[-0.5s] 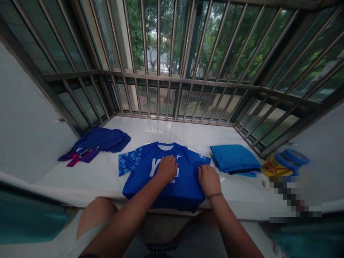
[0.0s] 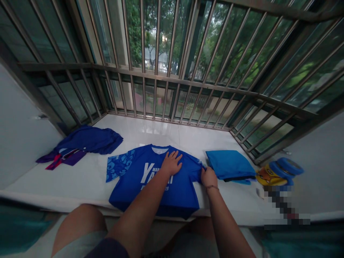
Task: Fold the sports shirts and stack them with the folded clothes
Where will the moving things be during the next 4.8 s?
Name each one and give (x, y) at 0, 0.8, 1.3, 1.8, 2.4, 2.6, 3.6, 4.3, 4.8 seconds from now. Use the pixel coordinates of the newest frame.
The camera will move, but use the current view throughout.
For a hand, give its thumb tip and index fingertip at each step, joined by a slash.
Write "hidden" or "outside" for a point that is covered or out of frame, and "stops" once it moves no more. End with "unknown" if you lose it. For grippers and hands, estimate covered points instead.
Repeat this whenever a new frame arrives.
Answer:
left hand: (182, 163)/(181, 155) (177, 163)/(183, 156) (179, 162)/(180, 158) (179, 162)/(177, 163) (174, 161)/(177, 157) (173, 159)/(176, 155) (147, 164)/(146, 155) (136, 182)/(137, 169) (125, 182)/(125, 174)
right hand: (203, 169)/(204, 170) (195, 158)/(192, 156) (193, 182)/(189, 179) (194, 183)/(190, 180) (195, 183)/(192, 180) (194, 184)/(191, 179) (191, 183)/(190, 184) (191, 183)/(190, 184) (166, 183)/(166, 179)

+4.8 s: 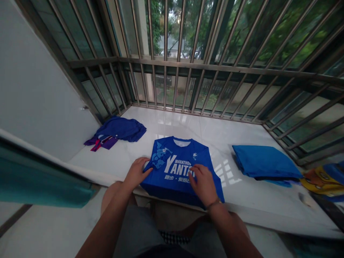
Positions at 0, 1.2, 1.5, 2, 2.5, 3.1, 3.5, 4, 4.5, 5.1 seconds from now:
left hand: (150, 167)/(150, 160) (144, 167)/(148, 164) (142, 165)/(146, 164) (143, 167)/(147, 166) (144, 167)/(148, 162) (142, 165)/(145, 165) (143, 163)/(147, 163) (163, 158)/(164, 150) (166, 150)/(165, 142) (161, 140)/(159, 138)
right hand: (190, 173)/(188, 170) (165, 156)/(165, 157) (167, 156)/(167, 154) (167, 156)/(169, 152) (168, 154)/(169, 151) (159, 143)/(160, 142) (159, 142)/(161, 141) (186, 144)/(186, 143) (193, 170)/(195, 161) (205, 148)/(207, 147)

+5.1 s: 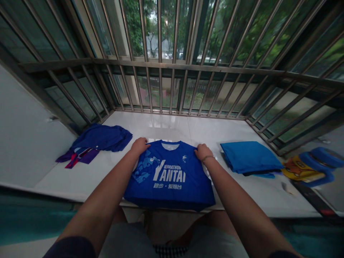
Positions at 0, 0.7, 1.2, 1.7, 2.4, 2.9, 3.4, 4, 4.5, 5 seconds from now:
blue Yantai marathon T-shirt: (169, 174) (171, 171) (174, 164) (174, 177) (174, 178) (175, 172) (176, 178) (176, 181) (175, 180) (175, 192)
left hand: (150, 145)/(148, 142) (151, 142)/(148, 142) (150, 131)/(147, 132) (143, 160)/(142, 159) (154, 157)/(153, 149) (155, 140)/(153, 141) (144, 171)/(147, 169) (143, 186)/(147, 182) (132, 202)/(130, 208) (134, 210)/(129, 217)
right hand: (195, 149)/(198, 147) (196, 143)/(197, 145) (206, 136)/(207, 138) (208, 172)/(208, 172) (198, 154)/(198, 148) (202, 143)/(203, 143) (219, 178)/(215, 177) (208, 185)/(205, 185) (221, 208)/(222, 214) (221, 215)/(228, 225)

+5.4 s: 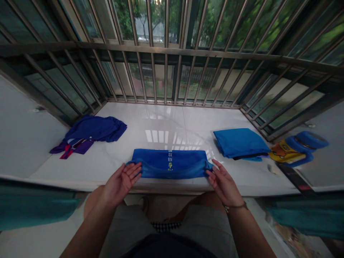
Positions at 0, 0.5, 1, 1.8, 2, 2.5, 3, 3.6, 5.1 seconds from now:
blue Yantai marathon T-shirt: (170, 164) (169, 166) (171, 167) (172, 167) (172, 167) (177, 164) (161, 161) (156, 165) (240, 139)
left hand: (129, 164)/(134, 168) (144, 178)/(146, 168) (136, 166)/(134, 162) (147, 173)/(151, 166) (149, 174)/(151, 161) (148, 164)/(151, 162) (143, 157)/(149, 161) (144, 154)/(145, 159) (154, 164)/(155, 166)
right hand: (212, 167)/(212, 161) (202, 171)/(202, 168) (205, 166)/(207, 170) (189, 178)/(189, 166) (190, 172)/(192, 160) (212, 162)/(215, 167) (169, 151)/(167, 149) (140, 195)/(137, 192) (258, 128)/(261, 131)

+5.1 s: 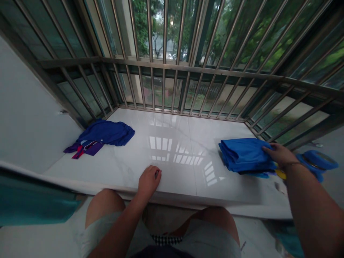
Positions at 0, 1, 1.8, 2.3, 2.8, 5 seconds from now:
navy polo shirt with striped trim: (106, 133) (113, 132) (175, 175) (182, 167) (143, 185) hidden
left hand: (159, 171)/(159, 174) (132, 141)/(133, 142) (143, 153)/(146, 151) (127, 155)/(130, 151) (123, 118)/(126, 113) unknown
right hand: (263, 144)/(267, 146) (202, 205)/(201, 192) (212, 181)/(208, 176) (257, 168)/(254, 161) outside unknown

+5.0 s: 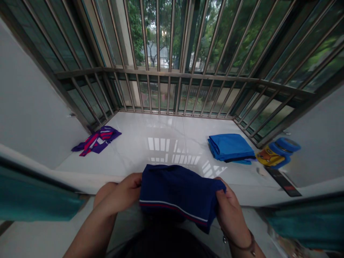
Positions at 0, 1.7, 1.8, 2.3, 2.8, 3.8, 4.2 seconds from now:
navy polo shirt with striped trim: hidden (165, 175) (166, 166) (166, 161) (164, 163) (159, 162) (157, 163)

